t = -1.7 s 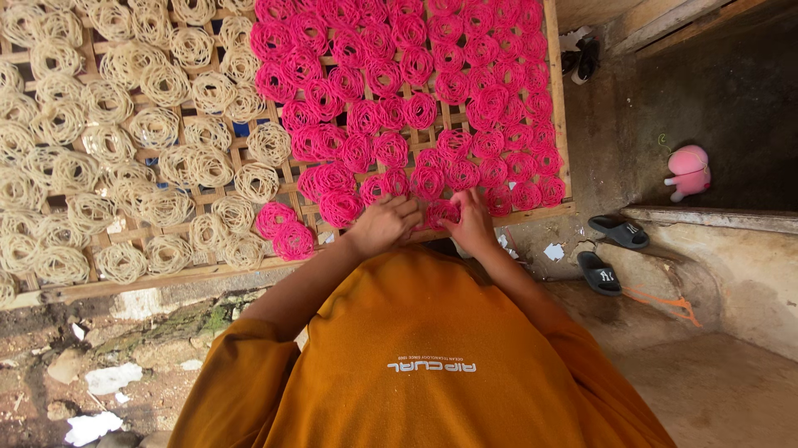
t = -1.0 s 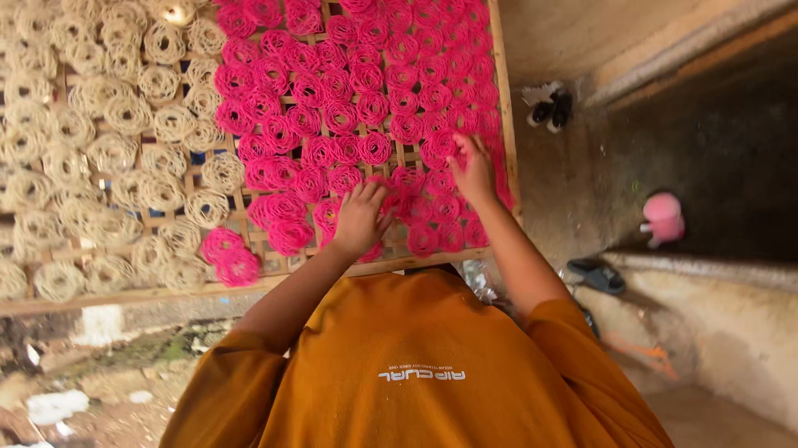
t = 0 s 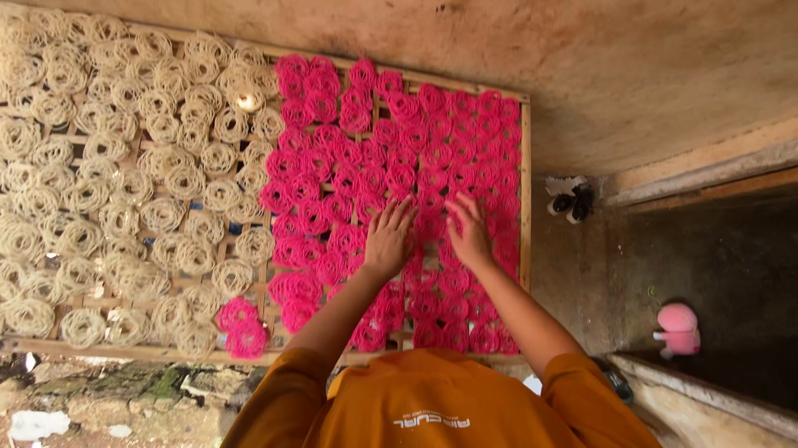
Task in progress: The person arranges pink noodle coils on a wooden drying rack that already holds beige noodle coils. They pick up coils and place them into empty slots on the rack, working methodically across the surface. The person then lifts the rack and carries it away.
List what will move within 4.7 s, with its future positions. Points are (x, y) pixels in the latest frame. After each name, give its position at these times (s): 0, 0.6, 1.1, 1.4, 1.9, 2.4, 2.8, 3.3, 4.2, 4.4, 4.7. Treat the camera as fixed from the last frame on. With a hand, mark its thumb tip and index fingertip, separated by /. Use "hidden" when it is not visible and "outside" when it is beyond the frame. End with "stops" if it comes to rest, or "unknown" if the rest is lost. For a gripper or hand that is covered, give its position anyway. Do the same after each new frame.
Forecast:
pink noodle coil: hidden (428, 112) (436, 90) (424, 127) (429, 140) (429, 140) (429, 140) hidden hidden hidden hidden
pink noodle coil: hidden (503, 119) (503, 119) (503, 119) (503, 119) (503, 119) (502, 116) (500, 111) (512, 104) stops
left hand: (412, 232)/(415, 204) (421, 118)/(402, 100) (388, 107)/(370, 88) (414, 123)/(413, 105) (411, 128)/(414, 120) (414, 112)/(412, 106) (413, 123)/(414, 116) (424, 141)/(426, 128) (423, 133)/(428, 129) (427, 155)/(427, 139) (459, 164)/(452, 142)
right hand: (449, 219)/(446, 202) (435, 111)/(441, 107) (445, 92)/(453, 88) (425, 130)/(424, 117) (449, 109)/(455, 110) (457, 109)/(457, 110) (479, 120)/(482, 114) (481, 107)/(481, 105) (489, 136)/(494, 127) (486, 146)/(493, 138) (481, 140)/(488, 136)

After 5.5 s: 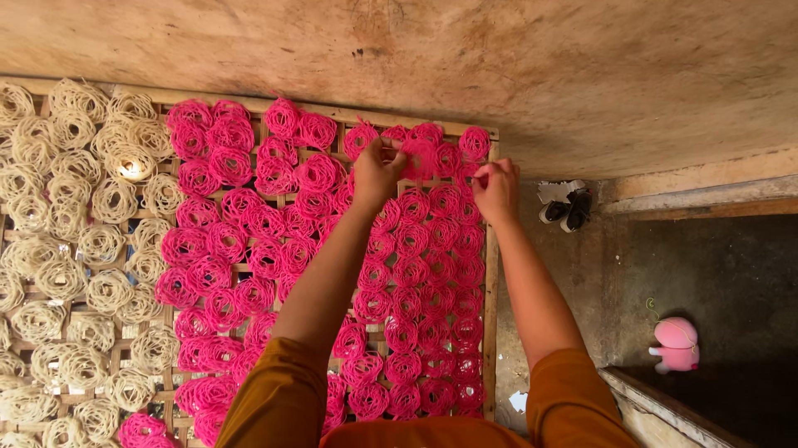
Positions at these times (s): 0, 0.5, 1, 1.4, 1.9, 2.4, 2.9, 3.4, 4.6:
pink noodle coil: (471, 178) (470, 177) (494, 150) (473, 158) stops
pink noodle coil: hidden hidden (418, 199) (417, 182) stops
pink noodle coil: hidden (445, 200) (445, 200) (445, 200) (448, 193) (444, 182) stops
pink noodle coil: hidden hidden hidden hidden hidden (398, 210) (374, 187) (381, 206) (381, 206)
pink noodle coil: hidden hidden hidden hidden hidden (466, 210) (471, 195) (474, 203) (468, 187)
left hand: (404, 152)/(401, 147) (399, 212)/(422, 187) (420, 192)/(436, 164) (405, 183)/(406, 177) (389, 214)/(383, 185) (398, 216)/(395, 201) (381, 189)/(377, 180) (393, 251)/(390, 223) (385, 260)/(384, 241)
right hand: (473, 179)/(482, 171) (472, 172)/(482, 163) (493, 157)/(497, 157) (452, 205)/(463, 189) (456, 193)/(464, 190) (454, 203)/(465, 197) (456, 199)/(464, 198) (481, 199)/(484, 186) (463, 218)/(460, 203)

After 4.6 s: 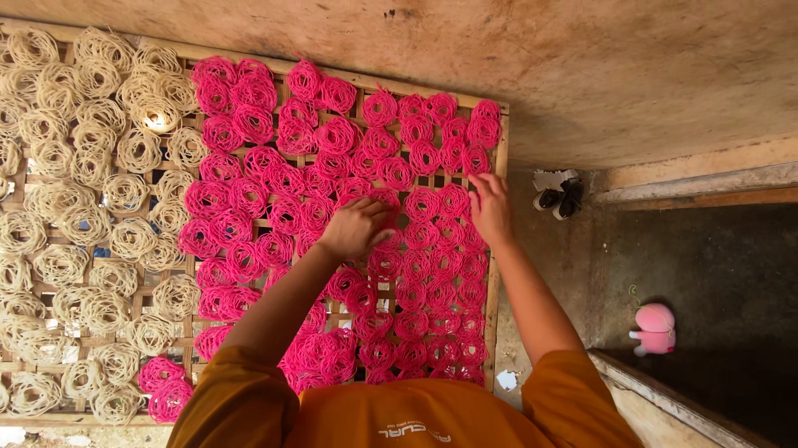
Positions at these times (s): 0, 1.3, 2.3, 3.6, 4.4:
left hand: (393, 229)/(393, 211) (410, 213)/(412, 201) (423, 252)/(428, 242) (440, 284)/(439, 281) (413, 252)/(419, 234)
right hand: (468, 193)/(466, 178) (472, 205)/(479, 203) (449, 229)/(457, 223) (510, 223)/(522, 219) (456, 256)/(467, 245)

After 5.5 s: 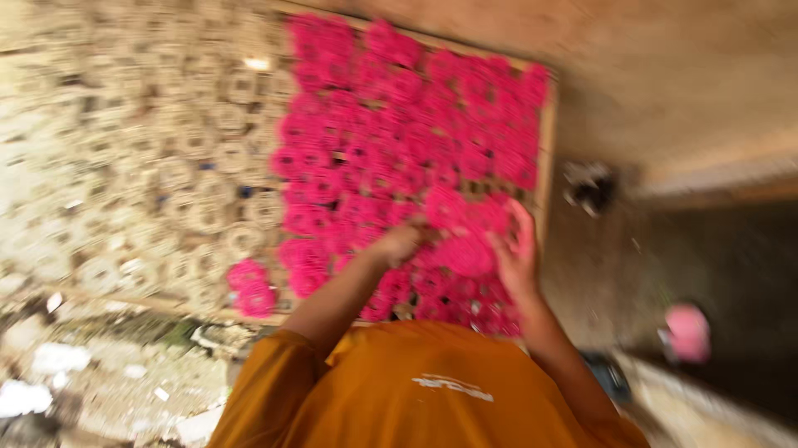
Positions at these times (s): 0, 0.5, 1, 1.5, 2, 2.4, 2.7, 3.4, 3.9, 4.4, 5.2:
pink noodle coil: hidden hidden hidden hidden (517, 203) (509, 216) (506, 219) (506, 220) hidden hidden hidden
left hand: (449, 233)/(464, 226) (375, 185)/(393, 187) (439, 232)/(427, 210) (461, 254)/(451, 232) (461, 247)/(457, 234) (463, 210)/(467, 197) (435, 172)/(430, 158) (418, 190)/(406, 178) (433, 191)/(426, 193) (426, 210)/(424, 201) (431, 271)/(432, 251)
right hand: (487, 233)/(505, 207) (465, 196)/(468, 190) (490, 182)/(501, 165) (506, 188)/(519, 173) (523, 203)/(529, 186) (505, 205)/(504, 199) (508, 212)/(527, 196) (449, 232)/(454, 216) (458, 186)/(446, 173) (436, 183)/(425, 188) (453, 244)/(463, 226)

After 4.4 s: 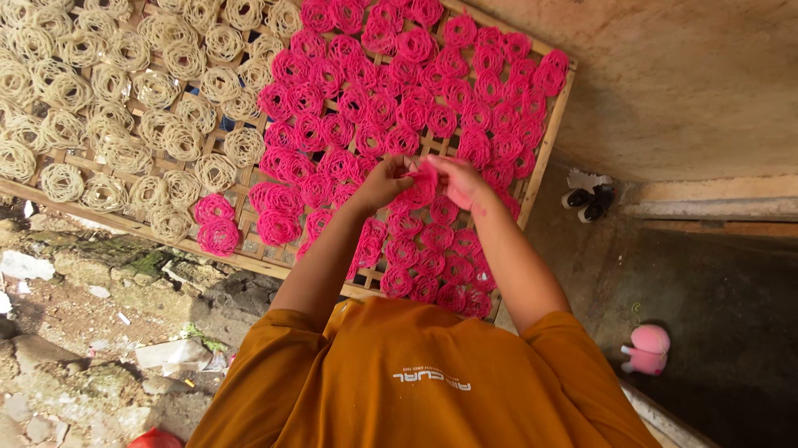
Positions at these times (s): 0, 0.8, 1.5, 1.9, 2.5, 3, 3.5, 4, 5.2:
pink noodle coil: hidden (444, 212) (443, 192) stops
left hand: (416, 181)/(416, 172) (411, 244)/(415, 224) (403, 237)/(415, 219) (441, 234)/(452, 224) (419, 225)/(424, 208) (448, 242)/(445, 214) (444, 216)/(437, 207) (444, 218)/(445, 217) (430, 269)/(431, 266)
right hand: (431, 155)/(419, 158) (438, 221)/(452, 205) (462, 236)/(466, 217) (474, 252)/(479, 247) (472, 276)/(470, 276) (468, 238)/(480, 234) (472, 247)/(472, 237) (490, 217)/(491, 207) (529, 196)/(532, 189)

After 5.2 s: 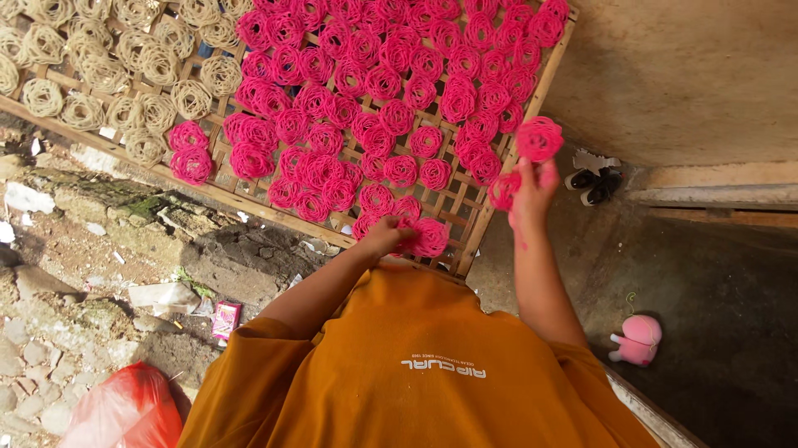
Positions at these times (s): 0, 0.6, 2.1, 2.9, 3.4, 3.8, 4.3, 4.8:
left hand: (415, 230)/(417, 228) (398, 220)/(409, 222) (419, 199)/(423, 189) (399, 235)/(394, 232) (379, 237)/(369, 221) (361, 218)/(360, 219) (379, 225)/(382, 201) (325, 191)/(320, 162)
right hand: (522, 160)/(526, 153) (449, 216)/(449, 206) (440, 198)/(447, 178) (418, 182)/(418, 180) (386, 205)/(379, 196) (383, 170)/(380, 170) (382, 150)/(384, 146) (373, 143)/(378, 111)

